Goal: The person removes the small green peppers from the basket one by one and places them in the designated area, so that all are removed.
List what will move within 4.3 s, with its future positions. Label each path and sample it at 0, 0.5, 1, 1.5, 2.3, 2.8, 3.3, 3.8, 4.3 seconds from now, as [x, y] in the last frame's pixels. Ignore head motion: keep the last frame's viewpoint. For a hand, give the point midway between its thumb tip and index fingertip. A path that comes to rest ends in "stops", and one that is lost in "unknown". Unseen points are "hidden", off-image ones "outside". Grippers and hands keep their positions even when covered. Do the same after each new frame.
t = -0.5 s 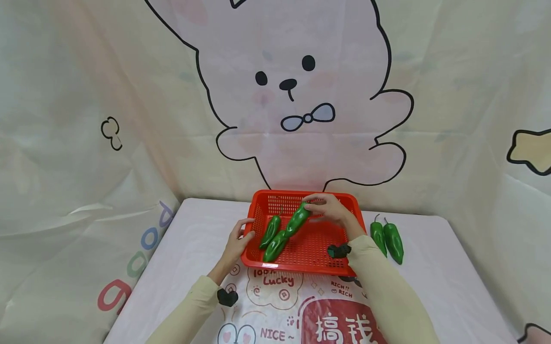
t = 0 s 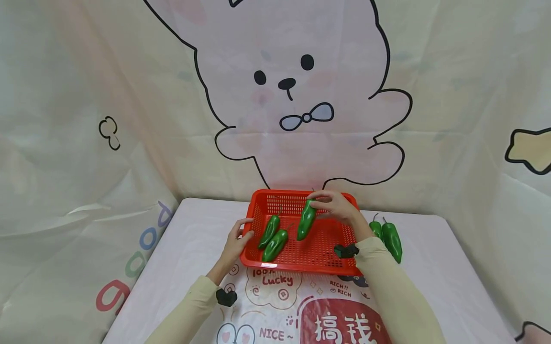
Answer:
green pepper: [307, 220] [312, 218] [324, 218] [339, 220] [360, 227] [377, 232] [391, 237] [408, 245] [412, 244]
right hand: [313, 204] [319, 201] [333, 199] [346, 202] [368, 208] [384, 213] [397, 224] [414, 229] [415, 228]

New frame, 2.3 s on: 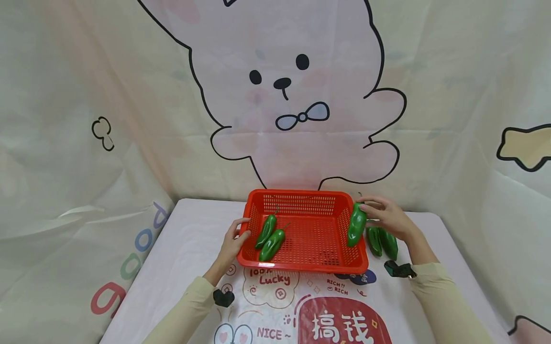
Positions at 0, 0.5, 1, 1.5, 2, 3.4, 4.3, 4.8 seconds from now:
green pepper: [356, 226] [372, 230] [387, 235] [403, 242] [407, 241] [401, 241] stops
right hand: [364, 206] [379, 212] [392, 222] [409, 227] [410, 226] [419, 223] [392, 212] [372, 206]

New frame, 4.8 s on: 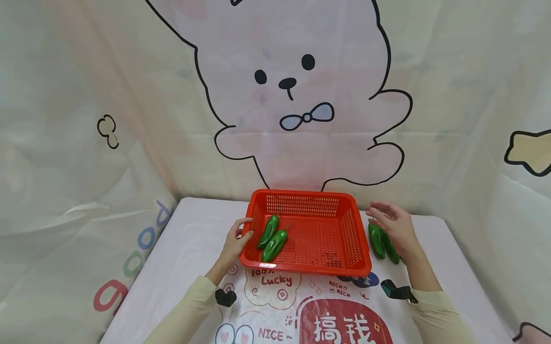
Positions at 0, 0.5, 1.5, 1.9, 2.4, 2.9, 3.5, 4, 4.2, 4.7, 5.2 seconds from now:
right hand: [376, 208] [351, 201] [310, 206] [298, 213] [296, 215] [292, 226] [285, 233] [283, 233] [282, 233] [279, 231] [281, 222]

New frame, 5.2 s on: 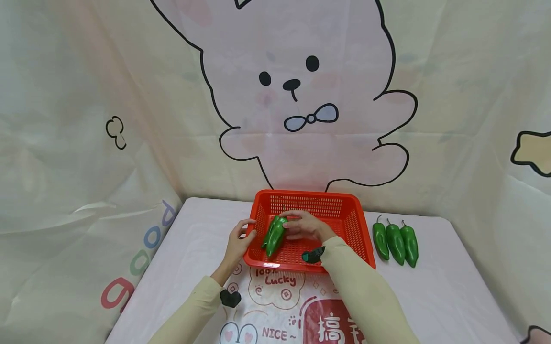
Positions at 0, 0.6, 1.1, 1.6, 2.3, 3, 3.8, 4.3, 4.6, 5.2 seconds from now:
green pepper: [276, 237] [278, 219] [279, 218] [275, 215] [289, 209] [308, 207] [328, 216] [344, 221] [356, 223] [386, 234]
right hand: [285, 222] [287, 203] [288, 202] [288, 199] [300, 193] [317, 196] [334, 203] [349, 209] [362, 211] [393, 219]

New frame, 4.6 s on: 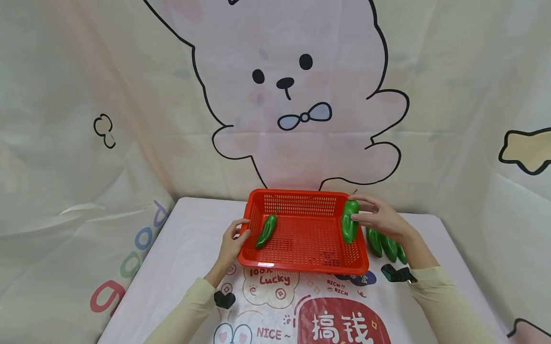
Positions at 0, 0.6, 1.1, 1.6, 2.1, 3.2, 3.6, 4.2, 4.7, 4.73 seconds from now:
green pepper: [350, 222] [379, 232] [402, 238] [417, 241] [423, 241] [417, 244] stops
right hand: [355, 209] [386, 217] [411, 223] [425, 230] [429, 229] [423, 233] [422, 233] [422, 215] [390, 206] [387, 206]

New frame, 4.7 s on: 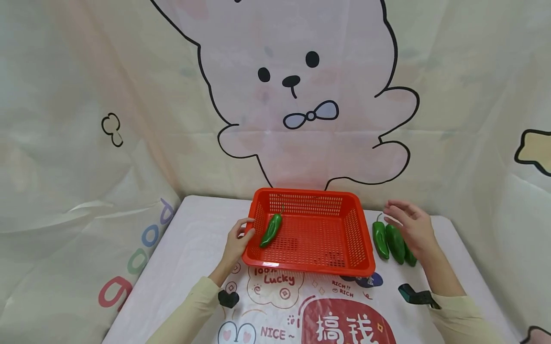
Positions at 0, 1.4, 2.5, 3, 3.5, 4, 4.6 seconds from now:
right hand: [394, 207] [312, 203] [284, 209] [281, 216] [274, 222] [271, 227] [275, 216]

